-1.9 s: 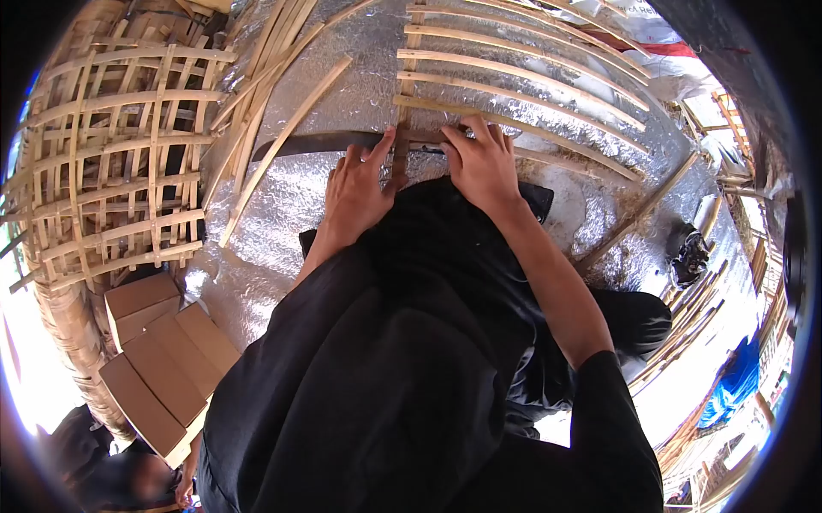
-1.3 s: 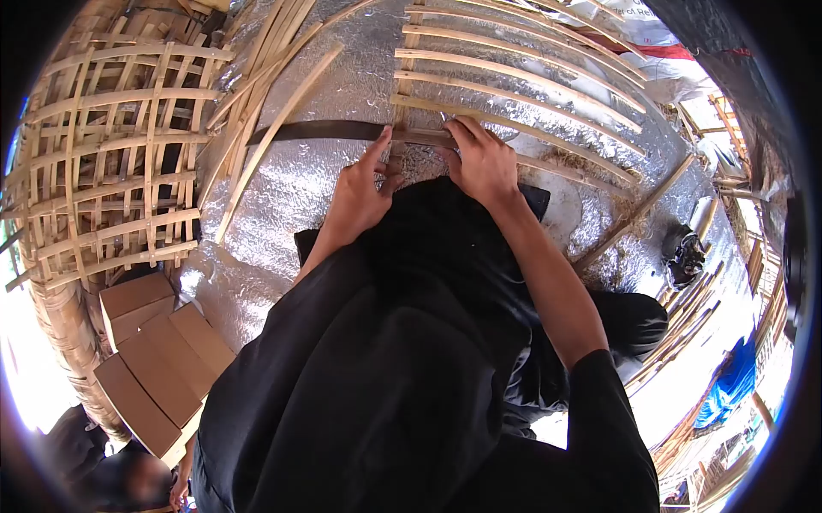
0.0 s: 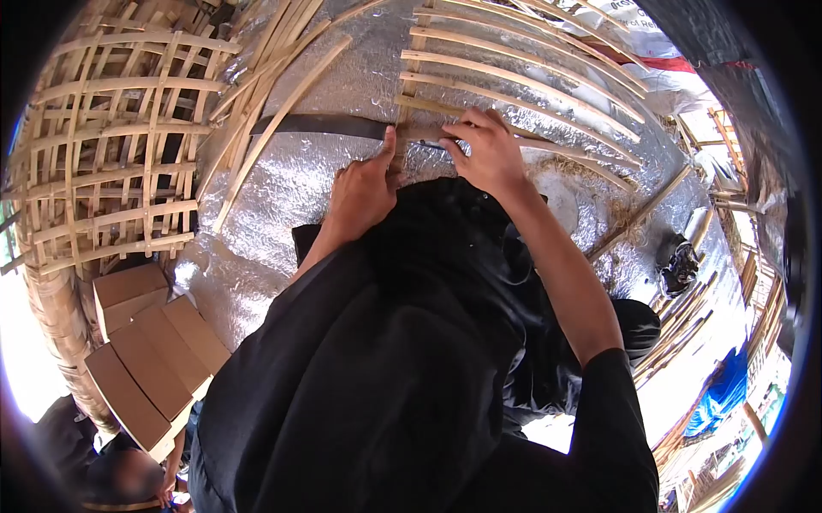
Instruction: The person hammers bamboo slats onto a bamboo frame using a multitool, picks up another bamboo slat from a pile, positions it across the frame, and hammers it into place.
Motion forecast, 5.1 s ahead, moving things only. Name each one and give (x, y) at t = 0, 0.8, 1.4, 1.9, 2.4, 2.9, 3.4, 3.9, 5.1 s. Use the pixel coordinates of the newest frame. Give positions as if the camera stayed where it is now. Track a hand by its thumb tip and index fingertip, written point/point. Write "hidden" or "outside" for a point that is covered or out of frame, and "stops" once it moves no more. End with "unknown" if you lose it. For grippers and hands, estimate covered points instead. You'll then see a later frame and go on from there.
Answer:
brownish bamboo slat: (521, 141) (524, 167) (527, 165) (527, 163) (529, 165) (533, 166) (552, 175) (554, 175) (512, 163)
left hand: (399, 179)/(391, 130) (395, 179)/(397, 134) (395, 179)/(397, 136) (400, 175)/(408, 137) (425, 176)/(434, 137) (433, 173)/(435, 136) (437, 171)/(439, 135) (469, 191)/(488, 156) (467, 193)/(473, 146)
right hand: (446, 140)/(449, 130) (446, 150)/(445, 139) (446, 151)/(447, 137) (449, 149)/(447, 135) (452, 149)/(447, 135) (456, 148)/(448, 134) (499, 192)/(500, 156) (502, 190)/(495, 157) (677, 260)/(678, 256)

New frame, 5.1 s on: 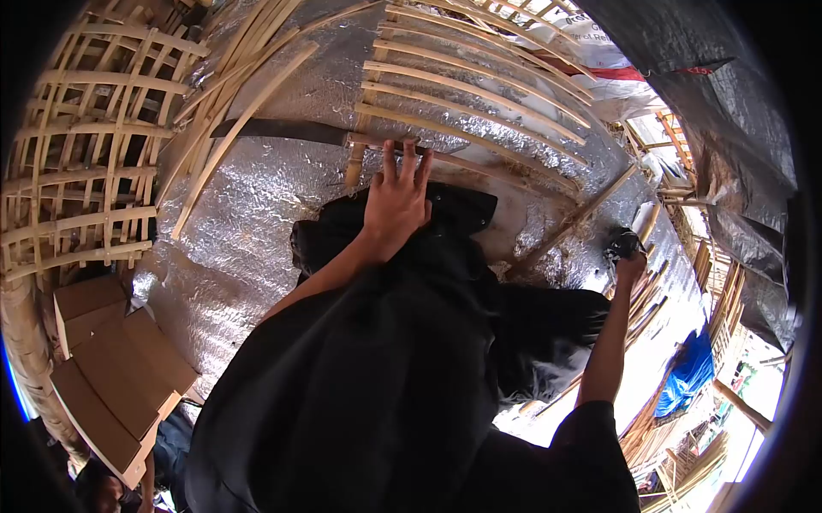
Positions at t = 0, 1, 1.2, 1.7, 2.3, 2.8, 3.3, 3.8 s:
brownish bamboo slat: (465, 164) (447, 160) (443, 159) (445, 160) (454, 161) (451, 160) (455, 162) (466, 165)
black multitool hammer: hidden hidden hidden hidden hidden hidden (449, 172) (396, 122)
left hand: (421, 195)/(428, 150) (420, 203)/(413, 172) (416, 204)/(413, 175) (409, 207)/(408, 181) (356, 143)/(354, 137) stops
right hand: (626, 250)/(627, 247) (366, 134)/(367, 130) (360, 135)/(364, 132) (363, 140)/(360, 136) (367, 143)/(356, 132) (444, 196)/(448, 182) (450, 197)/(463, 187) (390, 156)/(408, 127)

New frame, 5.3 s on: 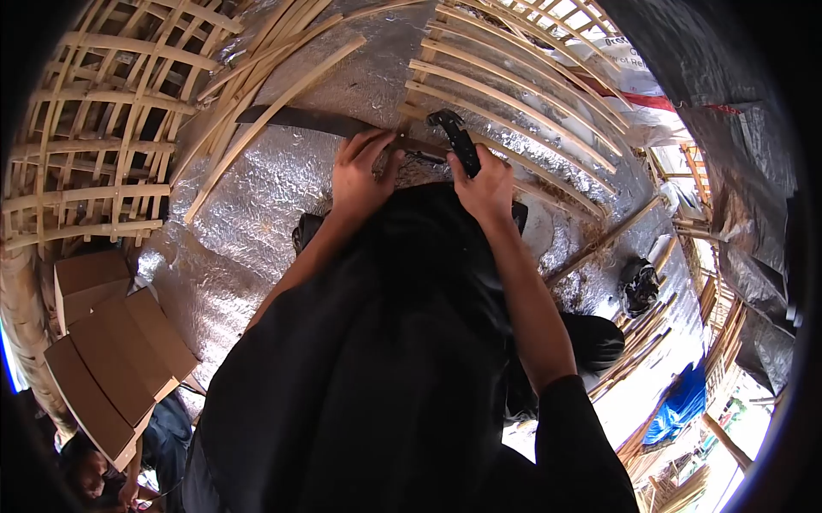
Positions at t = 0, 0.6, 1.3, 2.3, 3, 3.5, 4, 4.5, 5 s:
brownish bamboo slat: (516, 183) (521, 183) (507, 180) (519, 186) (498, 177) (530, 189) (508, 179) (499, 177) (518, 183)
black multitool hammer: (460, 141) (464, 139) (434, 154) (453, 145) (447, 165) (481, 130) (444, 152) (435, 155) (483, 136)
left hand: (396, 153)/(394, 139) (443, 191)/(445, 152) (440, 192)/(440, 165) (433, 196)/(441, 164) (435, 198)/(442, 159) (437, 199)/(444, 159) (440, 192)/(443, 153) (442, 196)/(445, 159) (429, 196)/(442, 157)
right hand: (452, 156)/(467, 157) (458, 160)/(470, 158) (434, 175)/(447, 145) (444, 171)/(457, 146) (445, 186)/(460, 187) (451, 162)/(462, 162) (439, 173)/(455, 161) (437, 170)/(454, 164) (460, 158)/(469, 162)

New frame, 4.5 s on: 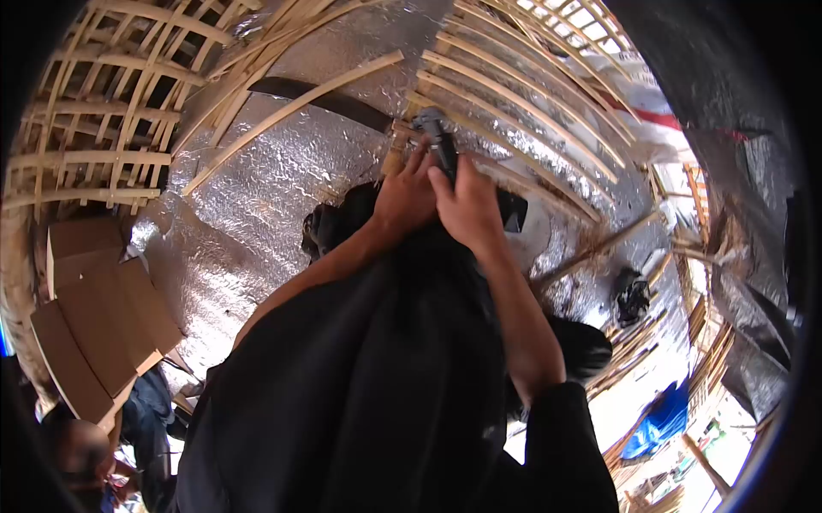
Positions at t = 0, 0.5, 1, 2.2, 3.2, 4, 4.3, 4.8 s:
brownish bamboo slat: (502, 173) (521, 180) (511, 179) (507, 175) (497, 176) (500, 175) (499, 177) (517, 181)
black multitool hammer: (441, 144) (490, 130) (476, 126) (463, 134) (427, 158) (450, 143) (437, 167) (482, 144)
left hand: (443, 187)/(450, 150) (431, 185)/(447, 147) (398, 148)/(391, 145) (398, 150)/(393, 114) (392, 152)/(390, 113) (392, 144)/(386, 103) (393, 154)/(389, 113) (416, 194)/(423, 147)
right hand: (442, 159)/(459, 154) (465, 149)/(474, 155) (458, 144)/(472, 155) (450, 155)/(466, 157) (417, 179)/(436, 174) (427, 165)/(449, 158) (425, 170)/(448, 164) (468, 164)/(481, 164)

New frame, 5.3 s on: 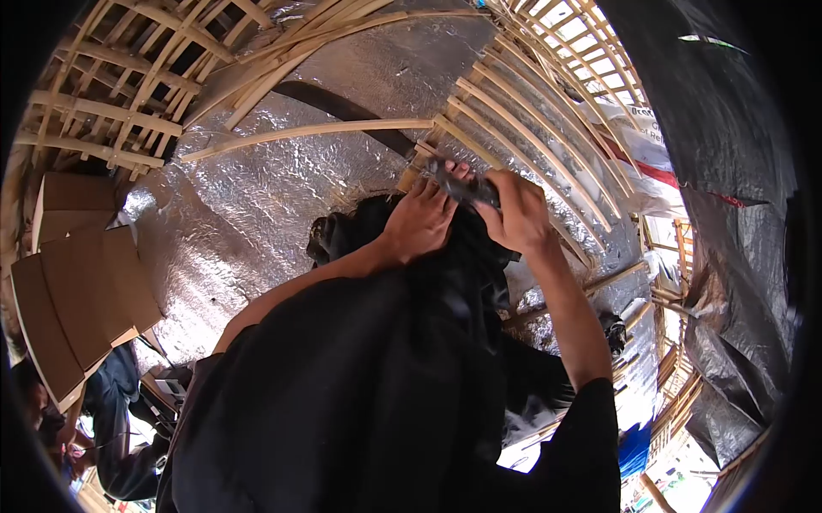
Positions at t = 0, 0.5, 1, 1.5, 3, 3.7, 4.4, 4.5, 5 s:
black multitool hammer: (465, 187) (478, 196) (460, 167) (459, 152) (506, 188) (443, 171) (505, 279) (503, 279) (499, 267)
left hand: (448, 218)/(461, 180) (449, 213)/(463, 178) (448, 218)/(464, 181) (450, 218)/(467, 181) (424, 150)/(433, 139) (413, 171)/(397, 158) (424, 160)/(423, 139) (427, 158)/(434, 141) (373, 143)/(374, 126)
right hand: (470, 199)/(490, 179) (473, 187)/(486, 171) (475, 177)/(486, 159) (473, 167)/(487, 155) (500, 203)/(520, 197) (453, 188)/(471, 192) (505, 282)/(524, 272) stops

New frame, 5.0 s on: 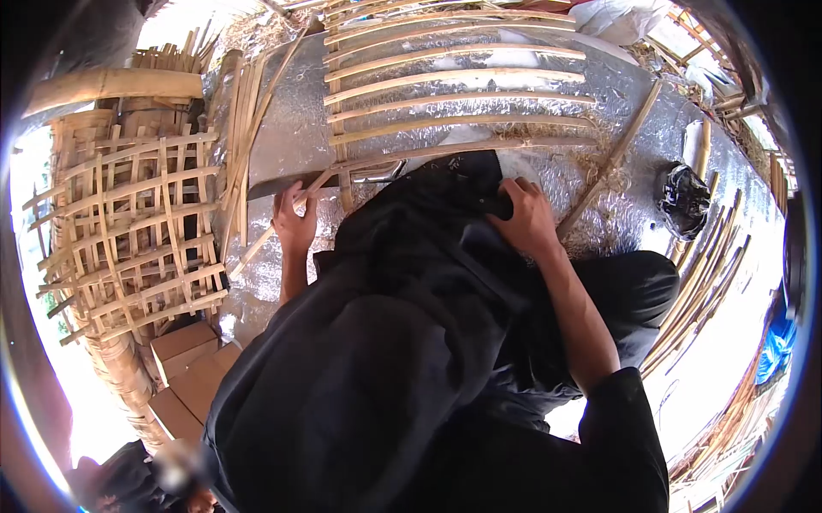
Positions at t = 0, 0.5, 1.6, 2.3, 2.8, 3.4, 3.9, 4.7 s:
pale bamboo slat: (279, 221) (273, 209) (229, 140) (312, 189) (572, 61) (572, 74) (564, 67) (469, 69)
left hand: (311, 194)/(301, 184) (280, 198)/(276, 194) (179, 93)/(172, 88) (215, 144)/(209, 135) (426, 253)/(421, 233) (420, 243)/(413, 233) (418, 241)/(412, 232) (243, 207)/(218, 204)
right hand: (492, 216)/(505, 193) (491, 214)/(504, 194) (489, 202)/(496, 172) (445, 286)/(431, 257) (584, 153)/(581, 149) (586, 155)/(585, 154) (567, 160)/(565, 145) (550, 169)/(569, 167)

